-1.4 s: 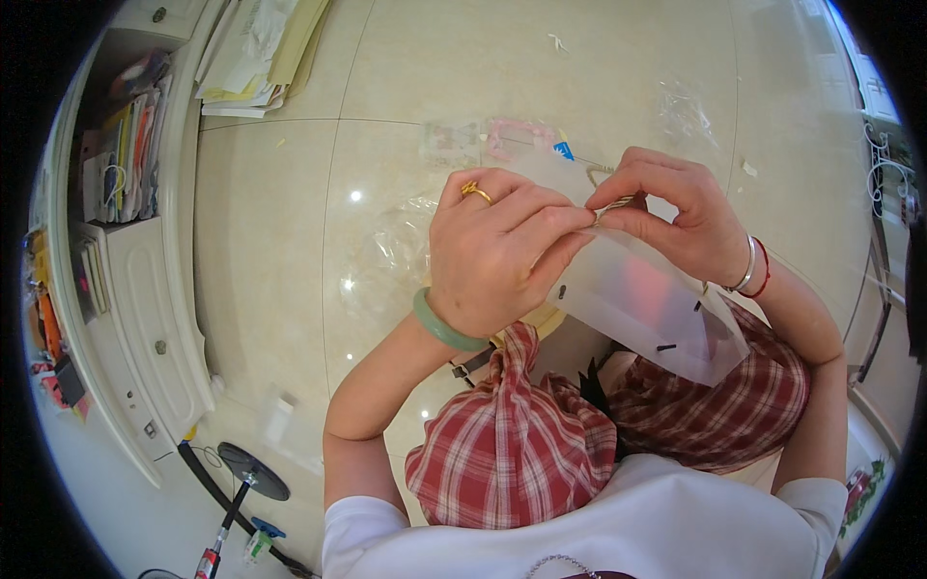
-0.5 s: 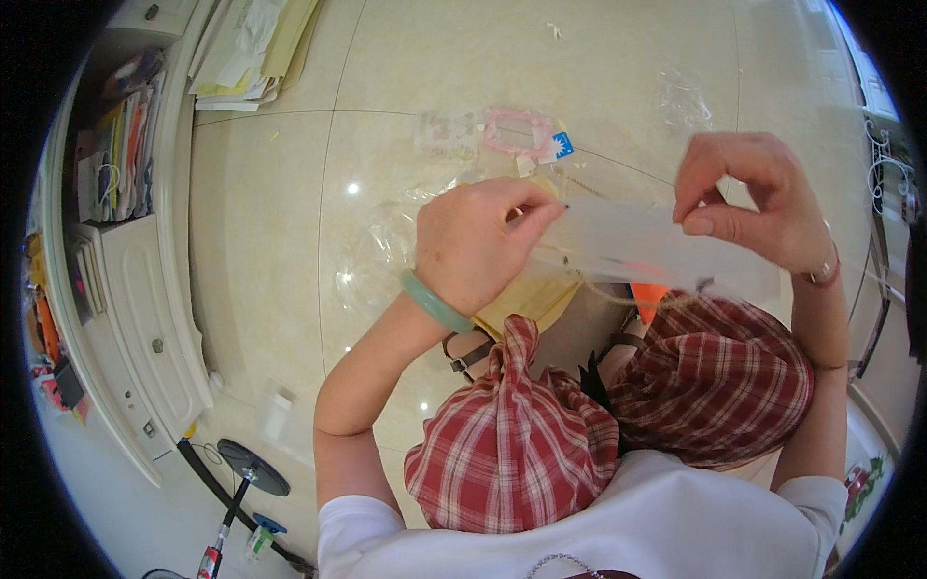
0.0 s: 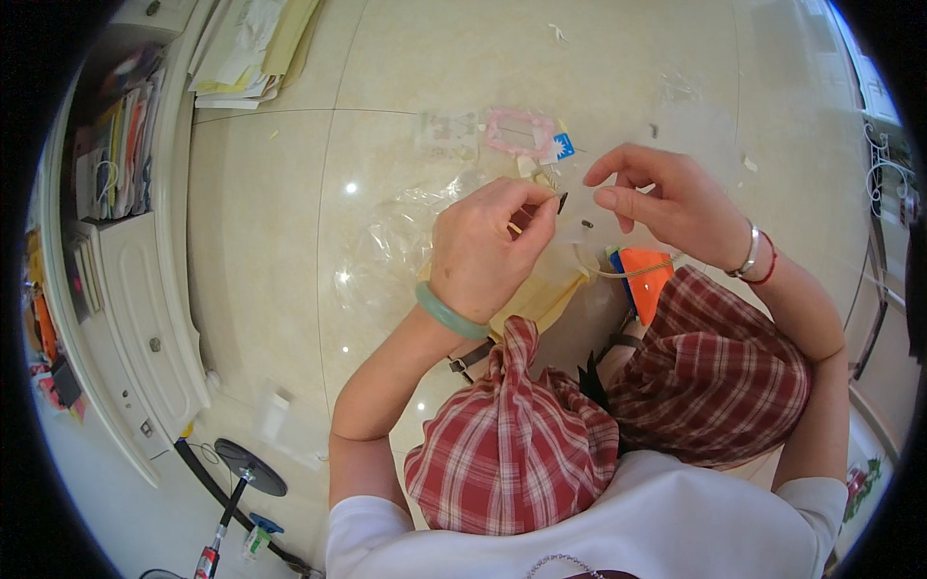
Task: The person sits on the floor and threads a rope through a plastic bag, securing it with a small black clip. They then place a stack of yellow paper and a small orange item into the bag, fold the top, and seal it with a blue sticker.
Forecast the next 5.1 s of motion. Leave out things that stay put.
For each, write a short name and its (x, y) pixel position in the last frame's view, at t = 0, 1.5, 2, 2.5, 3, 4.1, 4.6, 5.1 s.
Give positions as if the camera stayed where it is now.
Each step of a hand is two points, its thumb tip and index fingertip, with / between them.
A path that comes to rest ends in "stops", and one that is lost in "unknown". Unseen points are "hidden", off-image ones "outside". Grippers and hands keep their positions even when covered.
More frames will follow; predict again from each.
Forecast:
frosted plastic gift bag: (637, 188) (615, 210) (616, 218) (612, 225) (595, 253) (643, 323) (610, 267) (600, 269)
beige rope handle with black tips: (539, 177) (559, 137) (573, 134) (542, 160) (601, 260) (596, 203) (573, 213) (577, 172)
left hand: (548, 207)/(544, 198) (568, 192)/(574, 195) (577, 198)/(579, 193) (565, 266)/(590, 244) (551, 292)/(570, 290) (557, 285)/(555, 270) (506, 252)/(500, 236) (583, 227)/(574, 219)
right hand: (600, 204)/(600, 203) (617, 202)/(619, 196) (614, 196)/(624, 189) (643, 196)/(602, 166) (613, 288)/(595, 261) (619, 186)/(597, 194) (673, 214)/(668, 211) (625, 221)/(620, 196)

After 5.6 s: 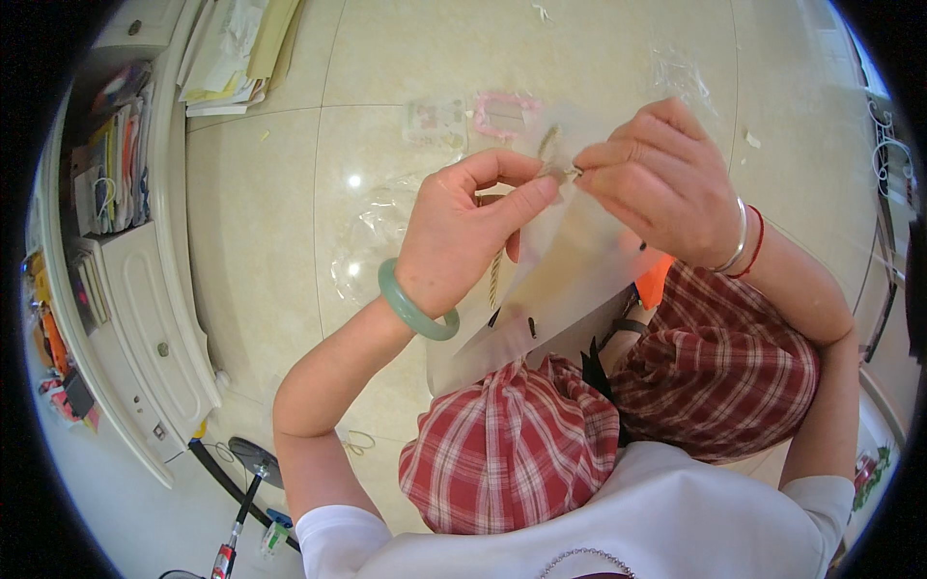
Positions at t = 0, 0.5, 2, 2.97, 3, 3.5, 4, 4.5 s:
frosted plastic gift bag: (558, 268) (534, 275) (528, 270) (532, 266) (532, 267) (533, 276) (537, 264) (533, 221)
beige rope handle with black tips: (504, 217) (525, 183) (522, 202) (485, 209) (485, 207) (500, 207) (461, 207) (483, 172)
left hand: (550, 188)/(550, 185) (537, 188)/(544, 180) (536, 177)/(537, 173) (539, 193)/(547, 177) (539, 192)/(546, 177) (552, 205)/(550, 199) (528, 192)/(528, 194) (435, 163)/(397, 111)
right hand: (601, 193)/(602, 181) (586, 178)/(593, 167) (583, 187)/(595, 174) (575, 191)/(588, 186) (576, 189)/(589, 185) (588, 199)/(601, 226) (585, 187)/(593, 204) (600, 154)/(601, 139)

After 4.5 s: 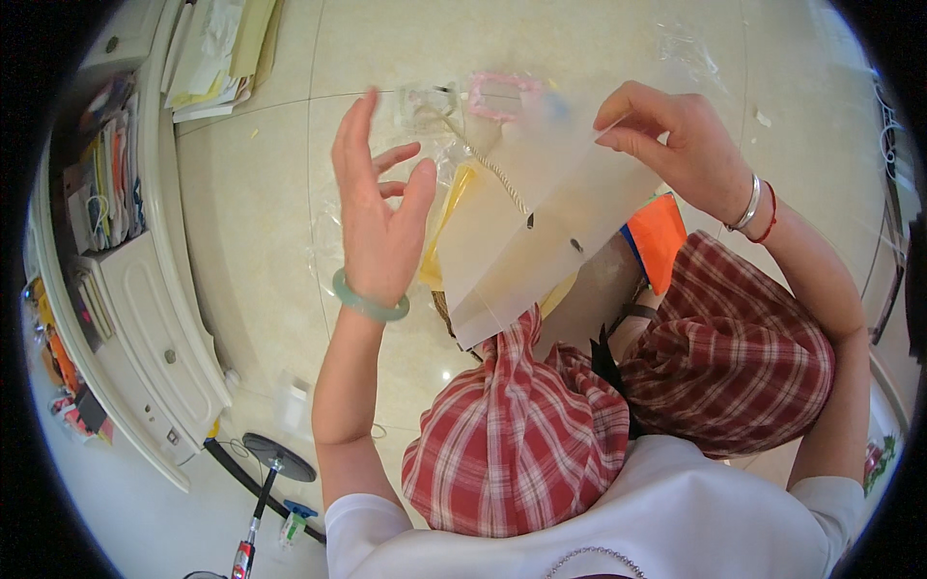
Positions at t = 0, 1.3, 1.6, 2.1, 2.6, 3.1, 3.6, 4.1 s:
frosted plastic gift bag: (536, 210) (586, 150) (589, 144) (580, 144) (565, 150) (560, 156) (550, 48) (522, 136)
beige rope handle with black tips: (481, 159) (561, 195) (561, 197) (559, 204) (558, 189) (491, 201) (300, 152) (260, 279)
beige rope handle with black tips: hidden hidden hidden hidden hidden (637, 104) (569, 90) (521, 86)
left hand: (427, 154)/(382, 100) (536, 206)/(537, 167) (544, 218)/(553, 186) (541, 209)/(553, 179) (546, 206)/(555, 174) (522, 178)/(536, 159) (214, 189)/(207, 163) (277, 273)/(264, 263)
right hand: (607, 137)/(607, 120) (600, 195)/(596, 195) (590, 190)/(597, 185) (589, 200)/(595, 203) (586, 198)/(595, 188) (598, 191)/(611, 171) (718, 71)/(689, 41) (655, 156)/(630, 147)

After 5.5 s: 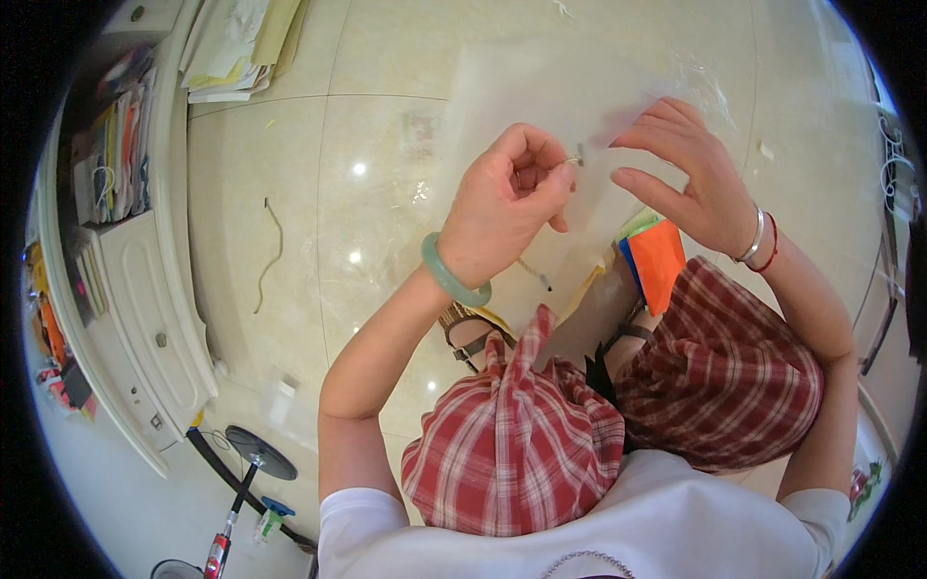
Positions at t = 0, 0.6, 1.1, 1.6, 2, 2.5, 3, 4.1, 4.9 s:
frosted plastic gift bag: (550, 130) (546, 122) (553, 128) (559, 144) (571, 146) (582, 164) (578, 150) (558, 163) (542, 144)
beige rope handle with black tips: (529, 239) (542, 234) (548, 180) (547, 172) (542, 176) (544, 172) (526, 224) (527, 154) (552, 197)
left hand: (569, 168)/(563, 168) (574, 183)/(564, 170) (572, 185)/(566, 163) (560, 174)/(549, 156) (568, 176)/(559, 156) (569, 172)/(575, 150) (566, 175)/(580, 150) (491, 129)/(508, 115) (562, 206)/(555, 200)
right hand: (624, 176)/(620, 150) (602, 191)/(609, 178) (609, 175)/(612, 170) (592, 165)/(588, 150) (601, 163)/(610, 156) (602, 161)/(602, 174) (609, 175)/(610, 166) (613, 146)/(609, 159) (607, 202)/(596, 187)

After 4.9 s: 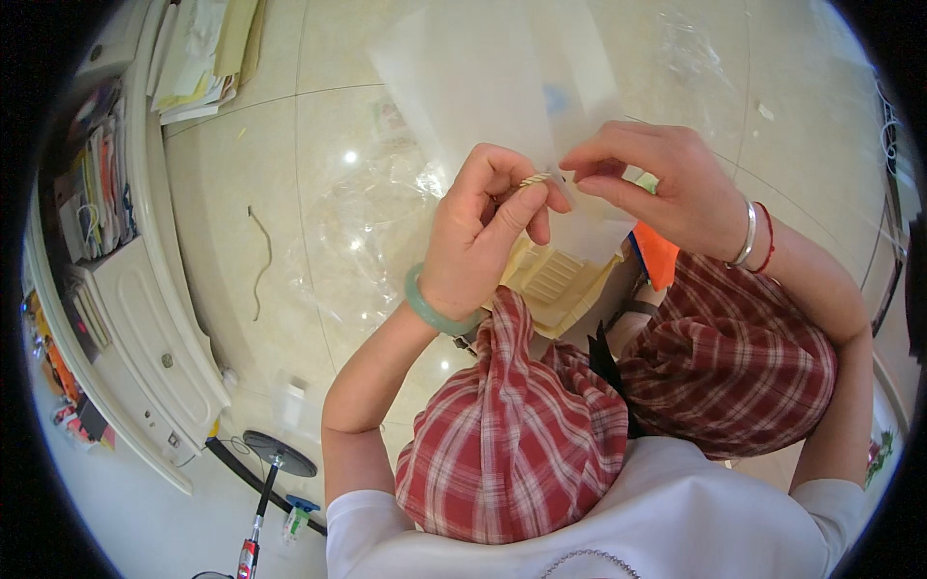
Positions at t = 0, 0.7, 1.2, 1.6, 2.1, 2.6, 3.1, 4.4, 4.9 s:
frosted plastic gift bag: (514, 123) (534, 138) (524, 129) (534, 138) (544, 156) (553, 156) (561, 156) (544, 38) (544, 38)
beige rope handle with black tips: (268, 262) (268, 262) (268, 262) (268, 262) (268, 262) (268, 262) (268, 262) (283, 164) (500, 143)
beige rope handle with black tips: (532, 181) (539, 219) (568, 198) (570, 206) (556, 219) (531, 218) (532, 213) (264, 190) (536, 137)
left hand: (542, 190)/(535, 184) (542, 195)/(544, 204) (565, 206)/(563, 216) (566, 210)/(560, 218) (538, 203)/(542, 203) (553, 230)/(556, 209) (560, 217)/(565, 195) (291, 162)/(292, 159) (523, 151)/(527, 146)
right hand: (594, 182)/(579, 165) (588, 193)/(578, 181) (596, 184)/(594, 178) (597, 207)/(595, 194) (588, 227)/(585, 212) (594, 215)/(603, 203) (609, 201)/(625, 202) (593, 101)/(579, 94) (549, 126)/(550, 121)

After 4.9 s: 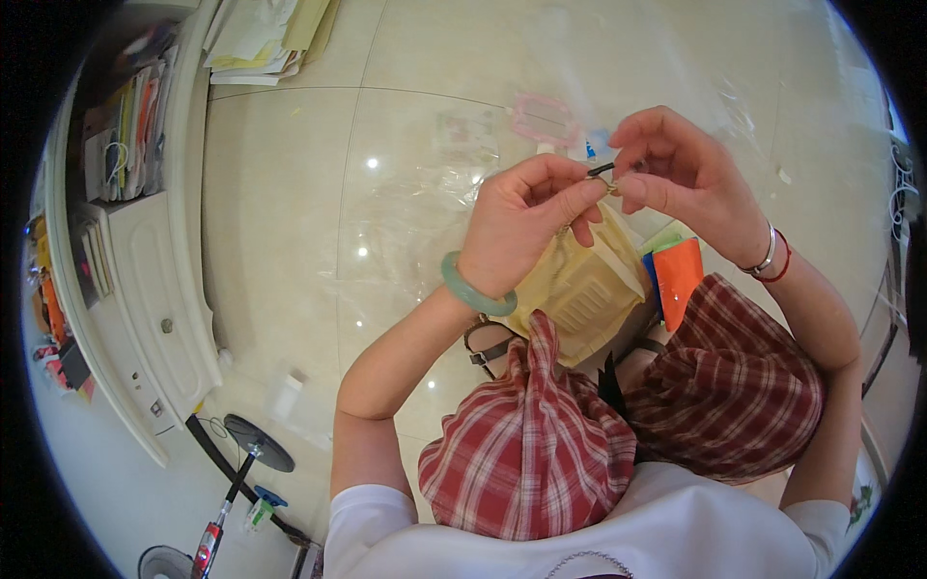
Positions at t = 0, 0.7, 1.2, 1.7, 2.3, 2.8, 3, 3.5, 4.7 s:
beige rope handle with black tips: (605, 179) (654, 165) (653, 147) (613, 265) (261, 289) (256, 297) stops
beige rope handle with black tips: (600, 177) (651, 168) (651, 152) (618, 265) (265, 290) (263, 300) stops
frosted plastic bag with rope handles: (297, 410) (297, 410) (297, 410) (297, 410) (297, 410) (297, 410) (297, 410) (281, 433) (551, 230)
white card insert: (287, 395) (287, 395) (287, 395) (287, 395) (287, 395) (287, 395) (287, 395) (270, 422) (226, 136)
left hand: (594, 187)/(594, 183) (599, 217)/(596, 234) (515, 217)/(517, 216) (585, 218)/(634, 232) (217, 294)/(225, 275) (328, 388)/(308, 412) (326, 390)/(333, 405) (297, 442)/(295, 444) (521, 323)/(574, 289)
right hand: (625, 171)/(623, 166) (719, 109)/(697, 106) (818, 115)/(796, 95) (655, 323)/(662, 314) (616, 267)/(606, 267) (629, 252)/(621, 252) (622, 251)/(615, 251) (622, 254)/(616, 255) (620, 242)/(593, 223)

